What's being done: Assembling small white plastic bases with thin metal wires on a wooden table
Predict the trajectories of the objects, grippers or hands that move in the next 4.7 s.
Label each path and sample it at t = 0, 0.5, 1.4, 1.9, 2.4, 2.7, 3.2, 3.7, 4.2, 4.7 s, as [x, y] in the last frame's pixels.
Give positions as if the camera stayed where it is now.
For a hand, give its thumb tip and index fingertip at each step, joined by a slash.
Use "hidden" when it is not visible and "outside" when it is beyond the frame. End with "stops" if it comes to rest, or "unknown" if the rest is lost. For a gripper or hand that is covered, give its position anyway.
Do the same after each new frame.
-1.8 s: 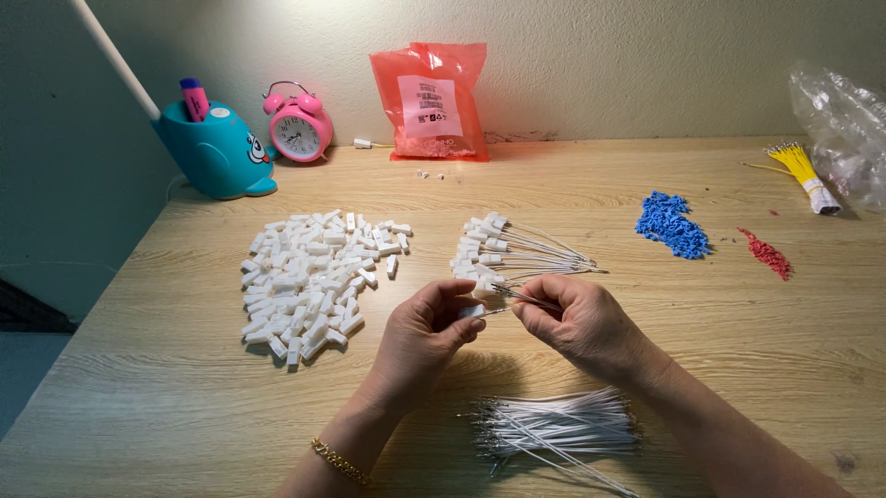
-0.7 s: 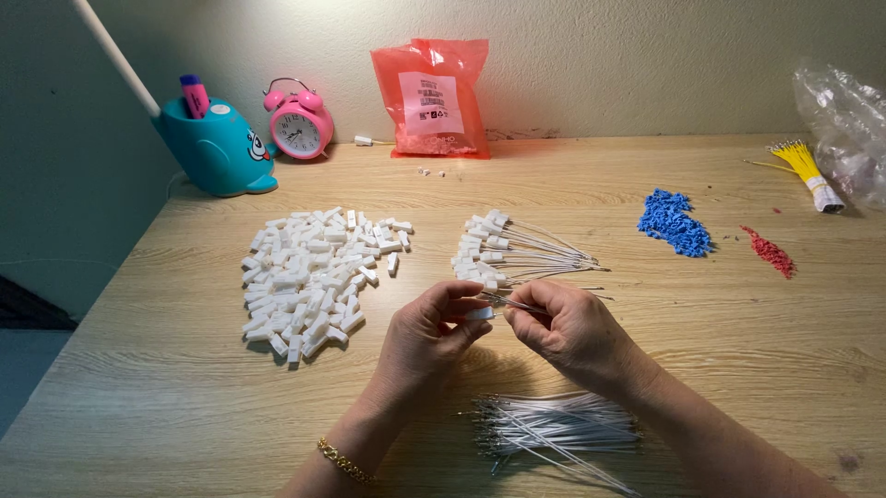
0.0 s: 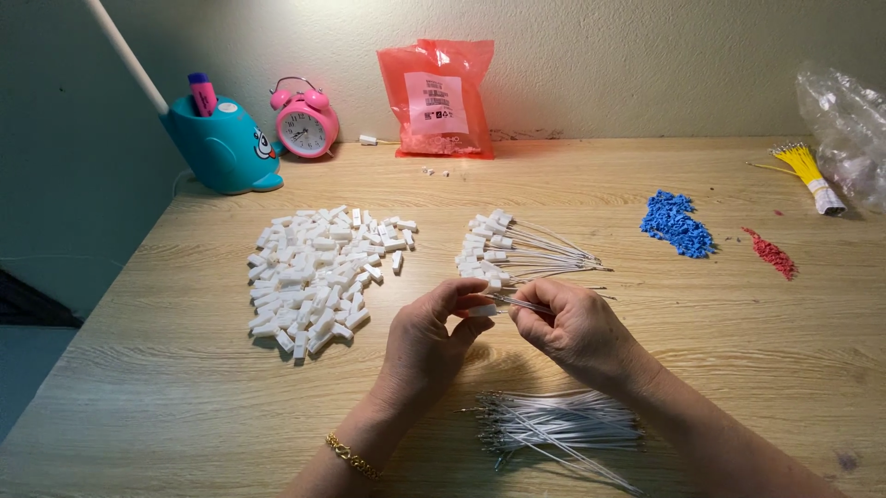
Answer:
small bunch of thin white wires: [526, 304] [523, 304] [515, 309] [533, 283] [508, 283] [512, 279] [502, 296] [511, 288] [518, 293] [518, 299]
white plastic base: [482, 311] [480, 312] [483, 314] [494, 300] [487, 292] [491, 291] hidden hidden hidden hidden
left hand: [491, 321]/[487, 287] [484, 321]/[482, 286] [493, 327]/[488, 292] [403, 255]/[397, 258] [450, 285]/[459, 271] [469, 295]/[472, 280] [477, 299]/[482, 305] [480, 302]/[484, 307] [461, 295]/[468, 284] [455, 290]/[463, 296]
right hand: [518, 316]/[513, 315] [514, 313]/[515, 322] [509, 317]/[509, 321] [525, 286]/[518, 282] [501, 283]/[490, 291] [514, 287]/[505, 300] [508, 301]/[493, 300] [515, 286]/[510, 291] [512, 302]/[513, 306] [509, 307]/[511, 314]

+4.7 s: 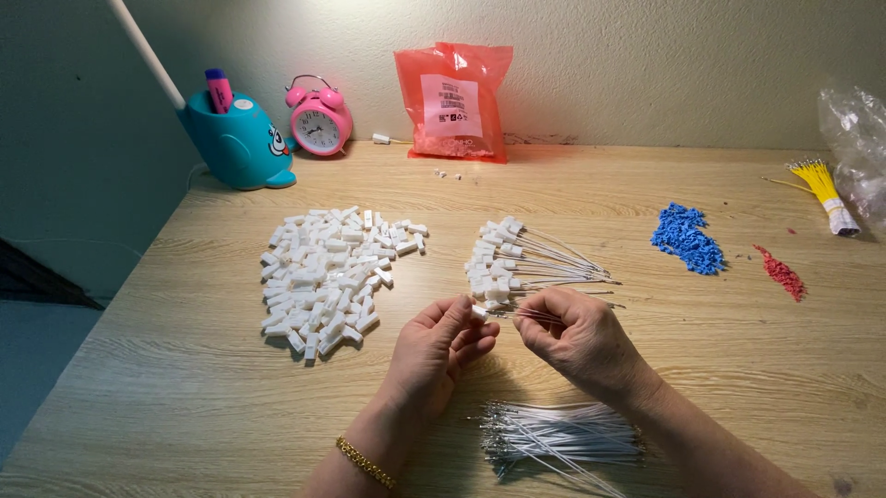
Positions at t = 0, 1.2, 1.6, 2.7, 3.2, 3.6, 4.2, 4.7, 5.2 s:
small bunch of thin white wires: [529, 314] [521, 325] [522, 325] [526, 293] [511, 317] [512, 319] [520, 311] [525, 314] [527, 318]
white plastic base: [479, 313] [485, 322] [489, 324] [489, 323] stops
white plastic base: hidden hidden hidden hidden hidden [432, 300] [432, 300] [452, 312] [473, 325]
left hand: [466, 301]/[474, 307] [472, 301]/[475, 318] [480, 305]/[481, 320] [418, 249]/[423, 258] [465, 314]/[469, 287] [495, 317]/[495, 314] [413, 280]/[420, 265] [436, 307]/[433, 310] [485, 337]/[479, 313]
right hand: [520, 321]/[521, 328] [515, 329]/[514, 333] [515, 331]/[514, 337] [528, 301]/[519, 287] [514, 311]/[506, 324] [511, 320]/[506, 322] [523, 318]/[515, 315] [522, 322]/[514, 320] [524, 326]/[517, 322]

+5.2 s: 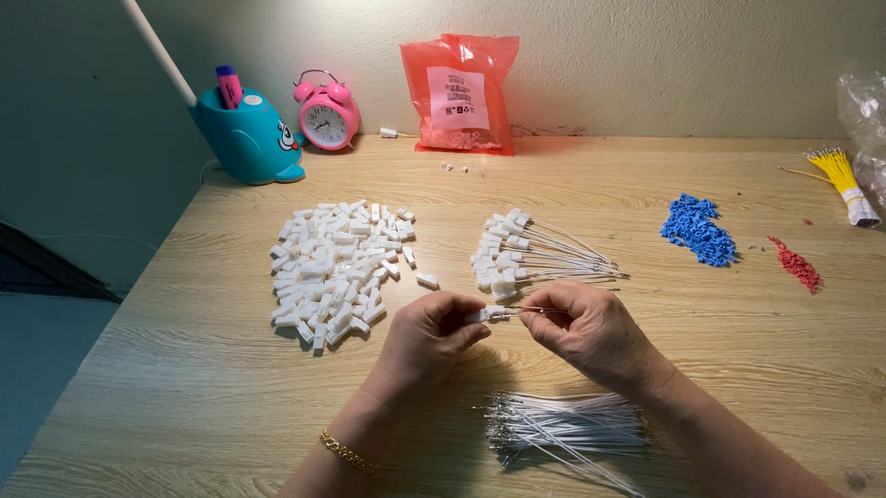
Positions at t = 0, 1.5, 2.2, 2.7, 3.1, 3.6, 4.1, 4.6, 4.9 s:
small bunch of thin white wires: [529, 310] [520, 312] [514, 320] [511, 312] [510, 317] stops
white plastic base: [476, 317] [490, 315] [493, 314] [495, 309] stops
white plastic base: [428, 281] hidden [456, 300] [471, 316] [472, 318] [477, 320] [479, 322] stops
left hand: [488, 329]/[482, 305] [472, 305]/[468, 270] [447, 289]/[461, 277] [470, 315]/[472, 303] [474, 325]/[471, 296] [477, 329]/[478, 303] [483, 331]/[484, 309] [487, 332]/[489, 314] [491, 330]/[492, 309]
right hand: [526, 318]/[519, 314] [516, 310]/[505, 309] [513, 326]/[514, 325] [513, 310]/[507, 311] [519, 322]/[515, 323] [515, 322]/[518, 327] [518, 322]/[521, 323] [509, 328]/[508, 332] [511, 324]/[507, 325]

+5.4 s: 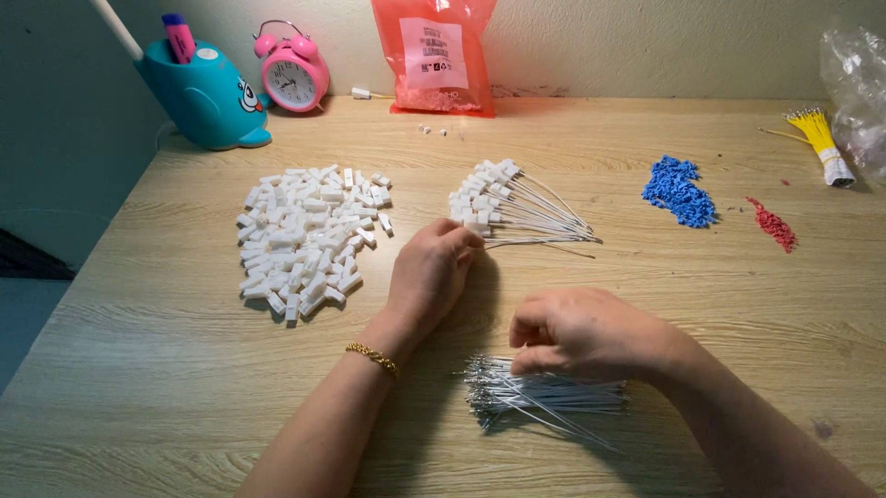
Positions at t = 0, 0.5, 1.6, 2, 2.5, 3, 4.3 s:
small bunch of thin white wires: hidden [507, 357] [514, 266] [513, 275] [509, 275] [514, 286] [532, 280]
left hand: [471, 258]/[477, 248] [447, 341]/[455, 307] [396, 253]/[404, 246] [389, 221]/[383, 226] [449, 267]/[442, 248] [485, 287]/[491, 283] [486, 311]/[480, 276]
right hand: [506, 360]/[523, 351] [506, 383]/[539, 372] [518, 281]/[517, 280] [513, 285]/[511, 287] [512, 285]/[510, 289] [505, 292]/[504, 298] [520, 301]/[517, 305]

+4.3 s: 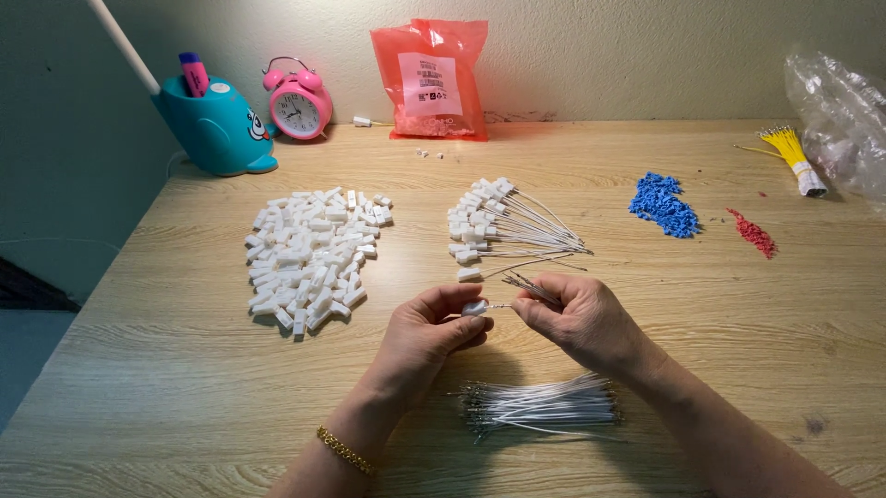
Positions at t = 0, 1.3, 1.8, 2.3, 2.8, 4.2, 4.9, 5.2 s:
small bunch of thin white wires: [529, 289] [514, 303] [520, 262] [509, 287] [492, 283] [515, 287] [508, 293] [507, 294]
white plastic base: [473, 308] [485, 310] [478, 282] [480, 279] [477, 271] stops
left hand: [486, 321]/[480, 288] [482, 312]/[483, 296] [355, 288]/[350, 289] [370, 294]/[366, 292] [469, 290]/[473, 285] [476, 315]/[473, 285] [483, 318]/[478, 292] [480, 318]/[478, 294]
right hand: [518, 309]/[516, 314] [499, 313]/[512, 329] [519, 264]/[504, 269] [512, 297]/[509, 310] [496, 293]/[489, 299] [507, 302]/[502, 298] [500, 309]/[497, 304] [501, 306]/[494, 302]

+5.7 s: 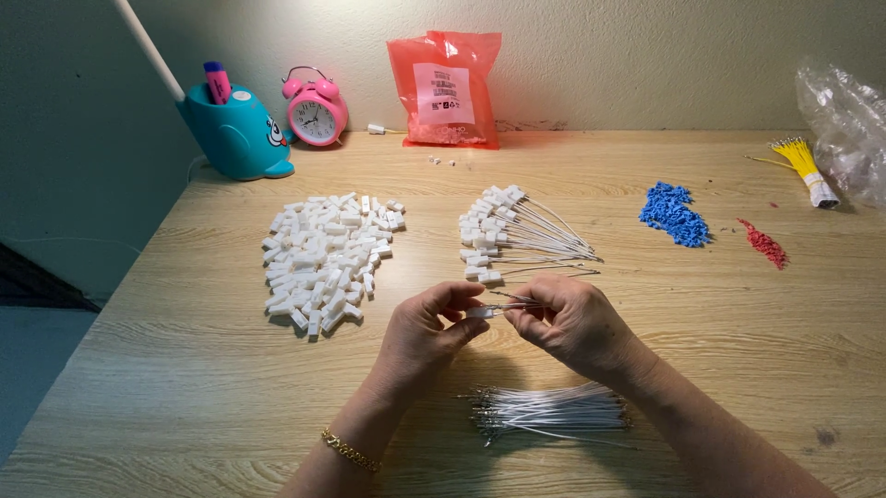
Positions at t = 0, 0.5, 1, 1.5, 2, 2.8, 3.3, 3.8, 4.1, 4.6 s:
small bunch of thin white wires: [521, 302] [516, 303] [511, 289] [511, 286] [507, 296] [500, 303] [517, 297] [518, 298] [524, 294] [525, 295]
white plastic base: [480, 313] [480, 315] [476, 295] [476, 288] stops
white plastic base: hidden hidden hidden hidden hidden hidden [433, 317] [455, 307] [468, 301] [470, 309]
left hand: [491, 323]/[484, 291] [495, 322]/[485, 293] [389, 287]/[383, 281] [406, 293]/[404, 293] [417, 297]/[414, 294] [485, 302]/[482, 312] [403, 294]/[410, 273] [439, 315]/[428, 321] [475, 316]/[475, 290] [479, 322]/[476, 299]
right hand: [515, 313]/[507, 308] [507, 319]/[499, 314] [513, 289]/[498, 293] [517, 295]/[511, 301] [512, 302]/[502, 306] [501, 314]/[501, 323] [510, 310]/[506, 315] stops

